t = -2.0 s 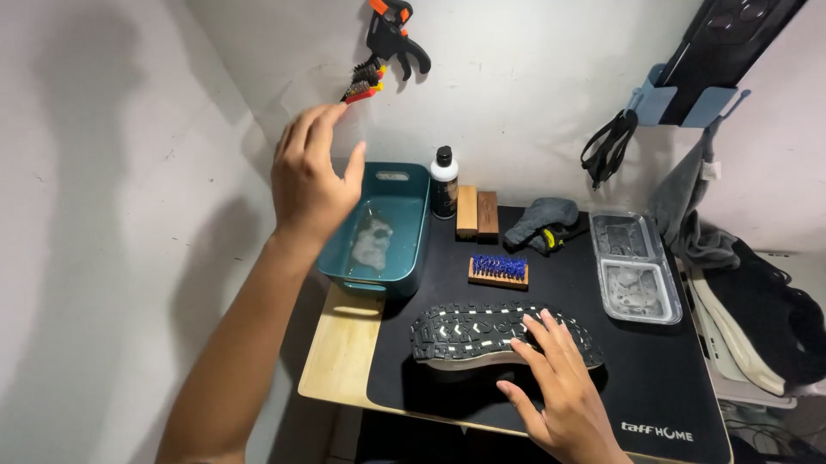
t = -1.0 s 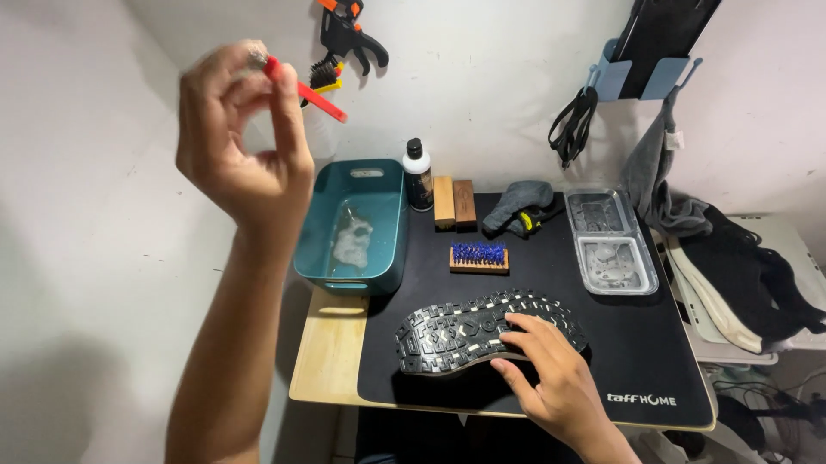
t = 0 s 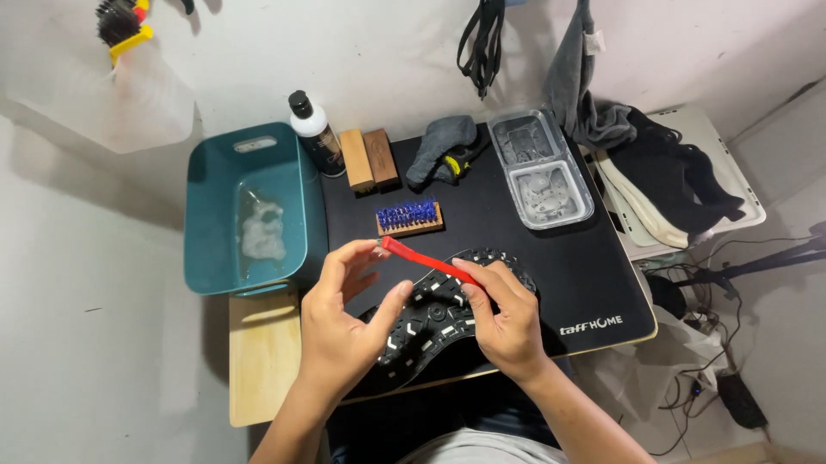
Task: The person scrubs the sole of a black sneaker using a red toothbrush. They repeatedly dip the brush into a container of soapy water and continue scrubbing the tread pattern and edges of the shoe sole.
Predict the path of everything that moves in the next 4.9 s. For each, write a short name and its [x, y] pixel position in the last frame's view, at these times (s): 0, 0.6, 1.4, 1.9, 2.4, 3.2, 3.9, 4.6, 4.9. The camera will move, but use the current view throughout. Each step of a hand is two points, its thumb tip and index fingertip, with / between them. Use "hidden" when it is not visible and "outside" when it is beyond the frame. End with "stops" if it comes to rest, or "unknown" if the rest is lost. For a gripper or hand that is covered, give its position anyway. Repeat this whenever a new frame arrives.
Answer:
red toothbrush: [436, 264] [546, 208] [587, 199] [590, 215] [592, 217] [594, 233] [556, 304] [539, 306] [541, 305]
black sneaker with treaded sole: [439, 316] [447, 320] [440, 320] [452, 316] [456, 307] [455, 304] [452, 316] [457, 316] [461, 315]
left hand: [407, 286]/[377, 246] [418, 385]/[388, 308] [420, 395]/[363, 308] [438, 374]/[390, 306] [443, 365]/[395, 296] [441, 375]/[392, 295] [441, 388]/[382, 319] [426, 388]/[387, 326] [424, 381]/[392, 330]
right hand: [468, 282]/[458, 262] [557, 238]/[557, 212] [611, 230]/[605, 215] [605, 248]/[603, 233] [608, 250]/[605, 232] [608, 261]/[610, 248] [579, 273]/[599, 312] [581, 277]/[592, 307] [586, 277]/[595, 307]

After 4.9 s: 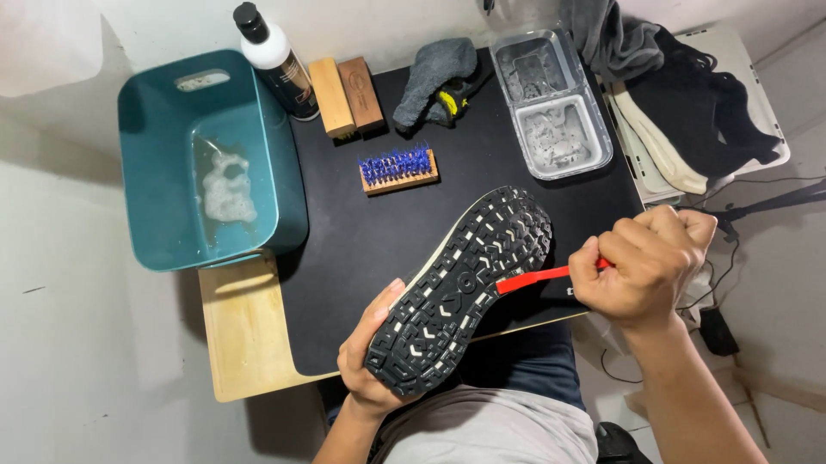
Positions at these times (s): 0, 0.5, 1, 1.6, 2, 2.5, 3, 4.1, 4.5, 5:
red toothbrush: [555, 273] [576, 257] [574, 252] [558, 247] [551, 243] [535, 253] [515, 293] [549, 274] [527, 300] [529, 289]
black sneaker with treaded sole: [462, 287] [470, 288] [459, 291] [427, 295] [422, 294] [418, 293] [448, 289] [457, 300] [463, 295] [463, 293]
left hand: [424, 369]/[384, 313] [428, 364]/[394, 318] [426, 371]/[377, 314] [409, 377]/[340, 309] [397, 382]/[337, 302] [395, 376]/[334, 301] [424, 379]/[367, 307] [436, 388]/[378, 316] [438, 374]/[392, 309] [443, 371]/[393, 308]
right hand: [607, 240]/[617, 275] [626, 224]/[636, 259] [618, 218]/[630, 252] [589, 208]/[605, 242] [579, 201]/[597, 233] [565, 207]/[584, 245] [555, 246]/[580, 291] [592, 230]/[614, 275] [567, 247]/[590, 293] [564, 233]/[588, 277]

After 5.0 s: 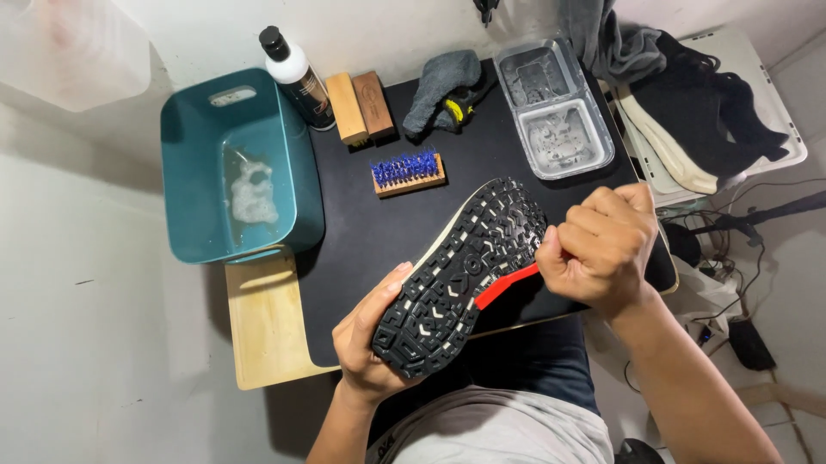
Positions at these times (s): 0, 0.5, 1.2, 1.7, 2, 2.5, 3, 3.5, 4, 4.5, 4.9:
red toothbrush: [524, 273] [508, 301] [511, 286] [547, 253] [547, 264] [521, 275] [469, 293] [487, 289] [496, 293] stops
black sneaker with treaded sole: [461, 275] [465, 270] [463, 271] [458, 271] [455, 267] [451, 266] [443, 266] stops
left hand: [441, 345]/[396, 287] [448, 352]/[396, 279] [446, 347]/[395, 278] [441, 352]/[386, 284] [443, 342]/[380, 281] [444, 337]/[380, 277] [429, 334]/[379, 277] stops
right hand: [556, 220]/[580, 261] [529, 247]/[556, 283] [540, 235]/[562, 275] [583, 207]/[602, 254] [572, 221]/[599, 271] [539, 232]/[574, 279] [495, 245]/[530, 293] [525, 245]/[555, 301] [533, 253]/[555, 315] [548, 250]/[567, 320] [543, 249]/[563, 319]

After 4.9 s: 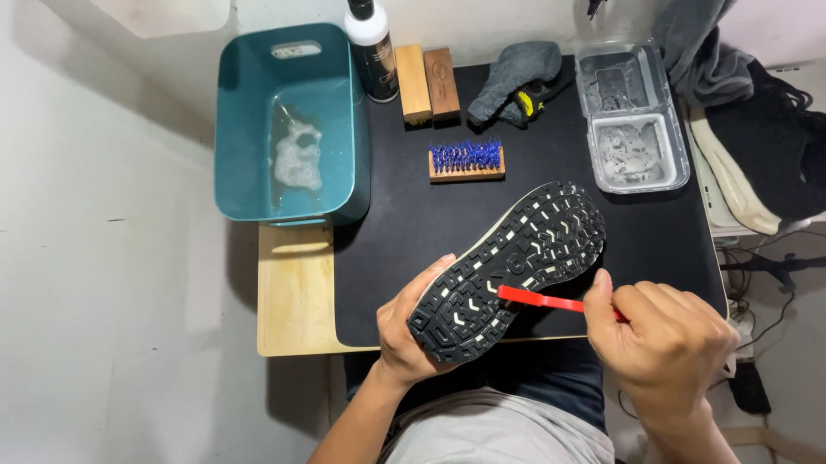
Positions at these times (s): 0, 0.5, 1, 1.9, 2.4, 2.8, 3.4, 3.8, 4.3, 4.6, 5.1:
red toothbrush: [561, 303] [529, 319] [535, 329] [527, 340] [520, 335] [527, 333] [516, 276] [522, 271] [515, 278] [524, 272] [559, 283]
left hand: [479, 339]/[438, 269] [485, 344]/[443, 273] [482, 351]/[443, 276] [487, 352]/[451, 276] [490, 349]/[448, 277] [488, 347]/[451, 273] [494, 340]/[459, 276] [491, 334]/[457, 273] [481, 340]/[454, 275] [483, 345]/[455, 276] [477, 359]/[459, 287]
right hand: [614, 267]/[628, 343] [579, 290]/[594, 356] [580, 299]/[597, 363] [570, 305]/[593, 371] [559, 297]/[588, 360] [561, 292]/[600, 353] [545, 229]/[580, 267] [560, 226]/[590, 268] [546, 226]/[582, 275] [558, 219]/[590, 271] [601, 229]/[632, 287]

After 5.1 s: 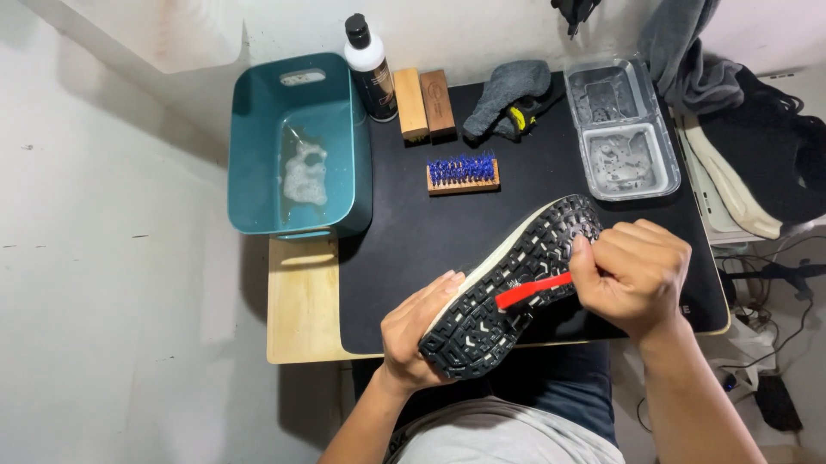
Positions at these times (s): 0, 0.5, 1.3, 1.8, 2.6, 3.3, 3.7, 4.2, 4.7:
red toothbrush: [547, 284] [593, 285] [603, 281] [605, 281] [607, 278] [607, 280] [596, 284] stops
black sneaker with treaded sole: [511, 285] [510, 314] [522, 302] stops
left hand: [468, 356]/[452, 288] [460, 364]/[451, 314] [485, 203]/[491, 198] [522, 112]/[526, 122] [529, 117]/[526, 129] [529, 109]/[520, 112] [376, 102]/[379, 112] [270, 138]/[283, 147] [276, 149]/[270, 152]
right hand: [585, 231]/[617, 285] [619, 240]/[635, 295] [632, 241]/[643, 293] [639, 241]/[645, 291] [642, 241]/[648, 289] [641, 244]/[649, 295] [631, 248]/[634, 300] [623, 250]/[607, 296] [621, 248]/[606, 296]

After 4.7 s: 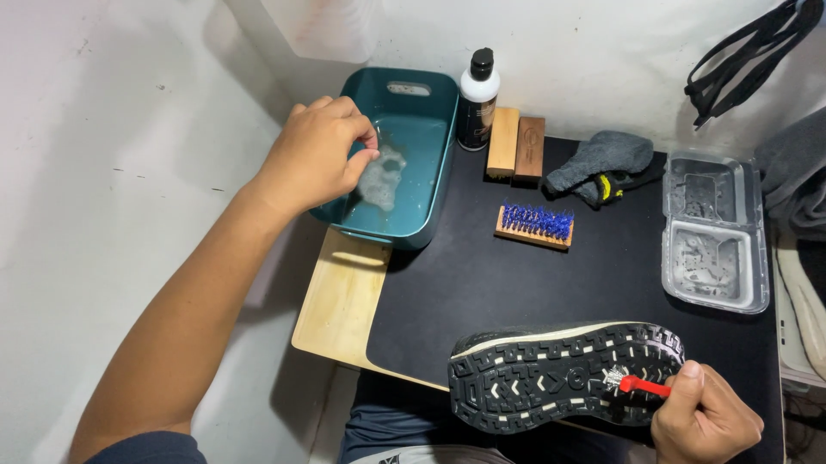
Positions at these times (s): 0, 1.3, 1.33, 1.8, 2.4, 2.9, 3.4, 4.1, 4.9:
red toothbrush: [654, 389] [653, 375] [646, 376] [562, 405] [604, 373] [593, 347] [626, 324] [620, 345] [616, 344]
black sneaker with treaded sole: [568, 378] [556, 353] [554, 349] [566, 335] [564, 325] [559, 329] [558, 327] [550, 323] [549, 323]
left hand: [373, 153]/[367, 153] [522, 422]/[497, 328] [523, 420]/[495, 326] [537, 407]/[512, 321] [539, 393]/[513, 311] [536, 395]/[508, 317] [538, 399]/[499, 317] [531, 408]/[483, 299] [542, 321]/[534, 327]
right hand: [696, 360]/[663, 404] [676, 372]/[691, 424] [661, 371]/[681, 422] [557, 392]/[606, 436] [598, 359]/[643, 396] [585, 338]/[635, 360] [626, 310]/[678, 349] [637, 335]/[661, 389] [635, 332]/[636, 375]

